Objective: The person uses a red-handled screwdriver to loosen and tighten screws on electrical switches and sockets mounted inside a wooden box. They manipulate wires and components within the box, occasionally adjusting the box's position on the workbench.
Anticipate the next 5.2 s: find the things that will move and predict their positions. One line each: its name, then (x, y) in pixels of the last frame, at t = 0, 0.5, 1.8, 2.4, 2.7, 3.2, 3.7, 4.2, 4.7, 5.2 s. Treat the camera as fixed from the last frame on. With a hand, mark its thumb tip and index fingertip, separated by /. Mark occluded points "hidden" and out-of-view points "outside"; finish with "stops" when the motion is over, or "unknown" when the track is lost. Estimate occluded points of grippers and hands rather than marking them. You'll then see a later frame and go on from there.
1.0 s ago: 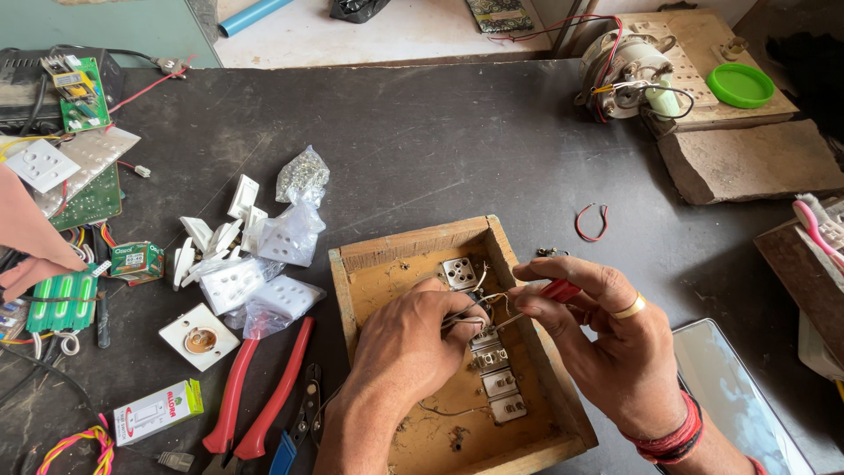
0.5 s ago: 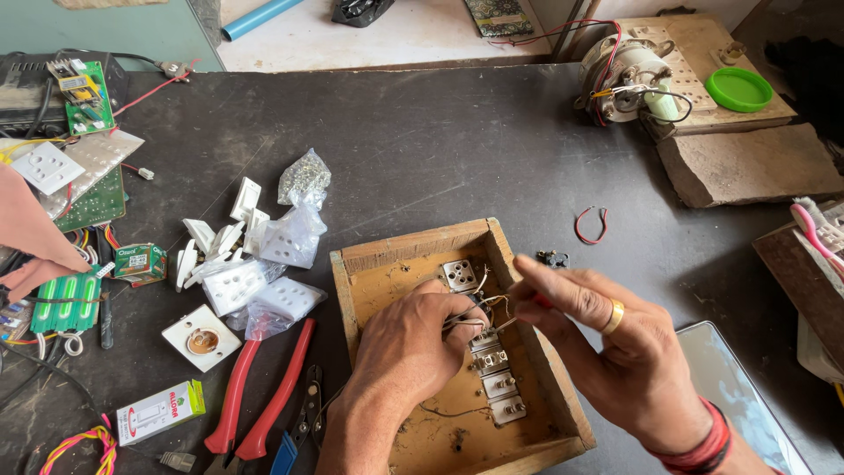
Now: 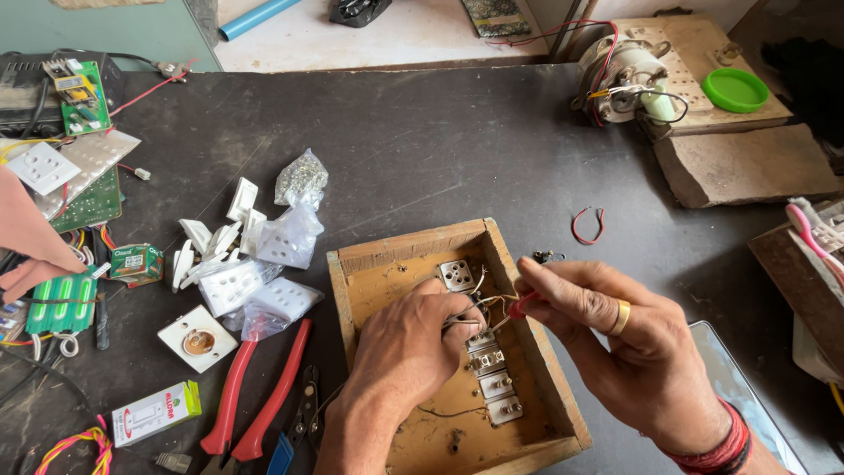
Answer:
red-handled screwdriver: (520, 307) (508, 316) (512, 311) (617, 258) (532, 289) (527, 291) (521, 292) (517, 289) stops
bunch of thin cream wires: (459, 322) (461, 321) (461, 321) (457, 323) (458, 325) (389, 294) (380, 283) (372, 283) stops
left hand: (473, 326)/(470, 324) (470, 323)/(470, 316) (464, 326)/(471, 323) (470, 333)/(469, 328) (456, 325)/(458, 316) (444, 265)/(412, 296) (412, 286)/(390, 274) (411, 279)/(388, 272) (414, 283)/(395, 268) (410, 286)/(391, 269)
right hand: (545, 323)/(525, 270) (534, 334)/(513, 282) (531, 319)/(519, 280) (562, 266)/(561, 243) (492, 321)/(483, 299) (502, 319)/(484, 289) (500, 328)/(473, 305) (499, 327)/(476, 314) stops

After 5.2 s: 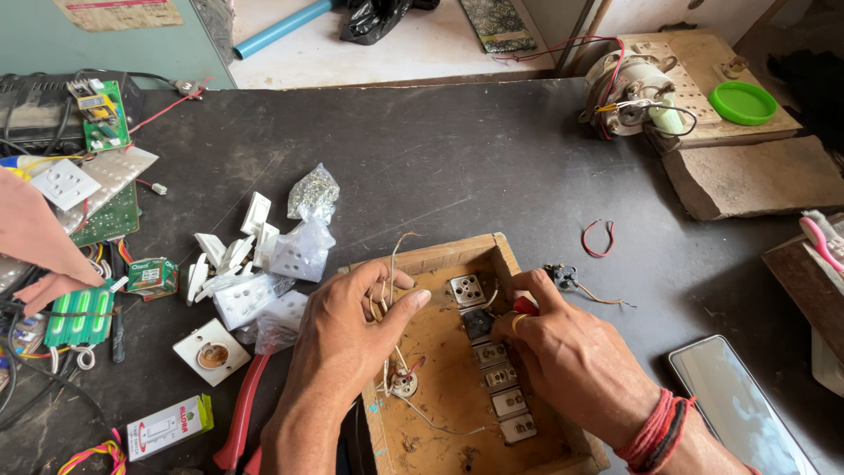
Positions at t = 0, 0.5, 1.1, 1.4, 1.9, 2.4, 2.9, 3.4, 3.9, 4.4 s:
red-handled screwdriver: (525, 306) (548, 286) (543, 280) (540, 281) (526, 292) (594, 208) (536, 258) (528, 257) (531, 254) (524, 252)
bunch of thin cream wires: (384, 297) (377, 294) (412, 293) (430, 292) (459, 291) stops
left hand: (422, 301)/(403, 283) (409, 294)/(398, 277) (427, 292)/(405, 218) (478, 309)/(477, 288) (464, 298)/(461, 281) (459, 299)/(460, 291) (477, 294)/(468, 280) stops
right hand: (515, 346)/(492, 329) (509, 327)/(507, 302) (504, 309)/(499, 292) (504, 320)/(495, 288) (507, 341)/(496, 325) (575, 216)/(569, 190) (509, 269)/(517, 232) (504, 267)/(515, 227) (506, 261)/(520, 222) (491, 265)/(520, 206)

